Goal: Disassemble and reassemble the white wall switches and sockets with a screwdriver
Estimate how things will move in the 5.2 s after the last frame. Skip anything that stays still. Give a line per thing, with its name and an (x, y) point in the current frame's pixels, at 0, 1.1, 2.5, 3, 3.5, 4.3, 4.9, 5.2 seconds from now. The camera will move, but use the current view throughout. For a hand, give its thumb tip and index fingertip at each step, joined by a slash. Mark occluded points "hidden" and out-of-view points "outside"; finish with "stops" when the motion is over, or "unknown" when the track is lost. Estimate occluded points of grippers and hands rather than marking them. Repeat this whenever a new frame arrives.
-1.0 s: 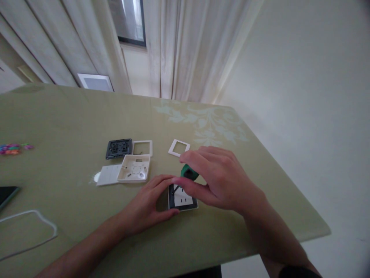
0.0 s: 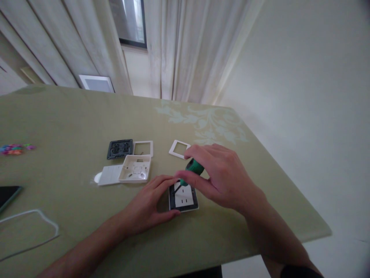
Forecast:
green-handled screwdriver: (191, 170) (186, 180) (180, 175) (182, 172) (233, 144) (207, 152) (193, 159) (194, 153)
white-faced socket module: (183, 196) (183, 204) (181, 203) (180, 204) (182, 201) (180, 206) (164, 179) (175, 171)
white mounting box: (184, 202) (184, 209) (184, 211) (183, 210) (184, 207) (183, 214) (183, 223) (183, 223)
left hand: (176, 210)/(181, 181) (176, 192)/(174, 193) (176, 191)/(171, 194) (177, 191)/(173, 186) (178, 214)/(184, 187) (176, 223)/(180, 202) (157, 172)/(171, 166) (166, 162)/(179, 159)
right hand: (182, 173)/(183, 166) (170, 187)/(157, 168) (167, 188)/(157, 162) (167, 186)/(160, 155) (233, 129)/(246, 126) (210, 146)/(210, 150) (183, 182)/(182, 156) (171, 193)/(181, 156)

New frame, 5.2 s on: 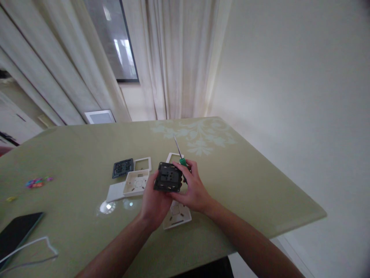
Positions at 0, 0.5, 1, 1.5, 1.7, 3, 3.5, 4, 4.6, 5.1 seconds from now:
green-handled screwdriver: (182, 160) (179, 164) (179, 166) (178, 166) (178, 166) (175, 169) (176, 170) (178, 169) (204, 159) (211, 155)
white-faced socket module: (169, 178) (168, 186) (166, 187) (167, 186) (168, 183) (163, 192) (164, 195) (164, 193) (193, 154) (201, 150)
left hand: (160, 171)/(170, 167) (157, 174)/(170, 175) (157, 177)/(165, 174) (160, 181)/(166, 173) (163, 183)/(168, 171) unknown
right hand: (167, 197)/(172, 164) (168, 208)/(170, 172) (165, 209)/(169, 172) (165, 209)/(169, 172) (165, 205)/(171, 170) (162, 219)/(167, 175) (162, 223)/(167, 177) (162, 218)/(168, 174) (186, 165)/(198, 150) (195, 154)/(204, 148)

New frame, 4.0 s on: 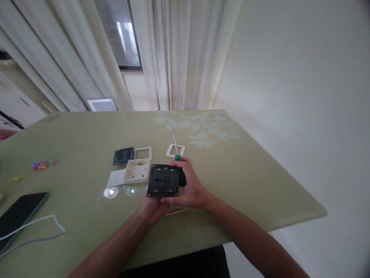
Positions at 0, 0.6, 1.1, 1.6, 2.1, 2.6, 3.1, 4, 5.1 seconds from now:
green-handled screwdriver: (179, 159) (206, 151) (213, 148) (211, 148) (205, 143) (202, 149) (203, 150) (203, 148) (204, 143)
white-faced socket module: (164, 181) (195, 145) (203, 142) (202, 141) (193, 151) (193, 145) (191, 148) (192, 150) (188, 149)
white mounting box: (176, 209) (176, 209) (176, 209) (176, 209) (176, 209) (176, 209) (176, 209) (178, 168) (175, 167)
right hand: (161, 205)/(169, 164) (188, 156)/(200, 142) (197, 146)/(207, 140) (197, 146)/(207, 139) (189, 159)/(197, 144) (194, 146)/(194, 147) (195, 147)/(197, 147) (196, 149)/(198, 148) (202, 145)/(204, 142)

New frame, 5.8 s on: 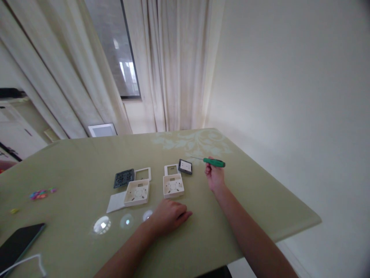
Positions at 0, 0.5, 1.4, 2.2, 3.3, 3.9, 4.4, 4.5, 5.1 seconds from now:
green-handled screwdriver: (210, 161) (210, 162) (198, 161) (204, 165) (204, 165) (202, 164) stops
white-faced socket module: (185, 167) (185, 167) (185, 167) (185, 167) (172, 160) stops
white mounting box: (173, 185) (173, 185) (173, 185) (173, 184) (165, 174) (161, 174) stops
white mounting box: (137, 192) (137, 192) (137, 192) (137, 192) (137, 192) (149, 199) (170, 209) stops
dark grey switch module: (124, 178) (124, 178) (124, 178) (124, 178) (124, 178) (124, 178) (124, 178) (127, 177) (155, 190)
white square cover frame: (171, 170) (171, 170) (171, 170) (171, 170) (161, 159) stops
left hand: (189, 213)/(180, 219) (189, 213)/(180, 219) (189, 214)/(180, 219) (187, 201)/(182, 201) (170, 175)/(170, 160) (144, 215)/(155, 211) (146, 182)/(144, 174) (137, 179)/(131, 167) (157, 197)/(153, 176)
right hand: (208, 157)/(206, 157) (200, 158)/(200, 160) (204, 157)/(202, 157) (200, 158)/(199, 159) (203, 158)/(199, 158) (203, 164)/(195, 159) unknown

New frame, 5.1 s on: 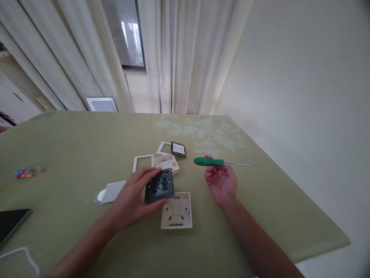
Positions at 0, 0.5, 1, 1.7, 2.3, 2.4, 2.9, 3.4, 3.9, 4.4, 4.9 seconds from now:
green-handled screwdriver: (215, 162) (216, 162) (215, 162) (211, 162) (209, 163) (209, 163) (208, 164) (199, 175) (193, 183) (193, 183) (197, 178)
dark grey switch module: (159, 186) (178, 209) (177, 209) (174, 209) stops
small metal screw: hidden (141, 168) (141, 168) (141, 168) hidden hidden hidden (158, 188) (161, 194) stops
left hand: (161, 194)/(158, 169) (179, 227)/(182, 194) (178, 224)/(182, 195) (175, 226)/(180, 196) (133, 170)/(139, 167) (133, 170)/(139, 168) (136, 167)/(138, 169) (156, 186)/(158, 190) (157, 193)/(161, 197) (158, 193)/(161, 197) (159, 194)/(164, 193)
right hand: (217, 164)/(209, 154) (219, 163)/(209, 157) (218, 164)/(208, 157) (209, 162)/(204, 156) (208, 163)/(203, 159) (208, 163)/(202, 159) (207, 164)/(201, 162) (190, 180)/(191, 177) (181, 198)/(185, 188) (183, 196)/(185, 188) (186, 184)/(189, 181)

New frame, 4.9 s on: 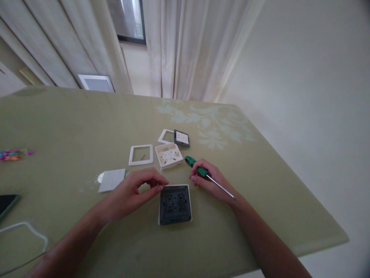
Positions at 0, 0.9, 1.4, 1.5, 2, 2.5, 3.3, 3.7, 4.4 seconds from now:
green-handled screwdriver: (203, 171) (203, 170) (204, 171) (203, 170) (204, 170) (203, 170) (208, 162) stops
small metal screw: (165, 185) (166, 200) (166, 203) (166, 203) (166, 204) stops
left hand: (161, 187)/(166, 185) (164, 201)/(166, 202) (163, 204)/(166, 206) (163, 205)/(166, 207) (163, 203)/(165, 206) (166, 213)/(171, 193) (168, 225)/(179, 192) (166, 224)/(175, 192) (166, 223)/(176, 190)
right hand: (190, 177)/(193, 174) (192, 174)/(195, 172) (192, 175)/(195, 172) (192, 175)/(195, 172) (192, 175)/(195, 172) (191, 175)/(194, 171) (211, 163)/(203, 152) (210, 163)/(202, 154) (211, 164)/(201, 155)

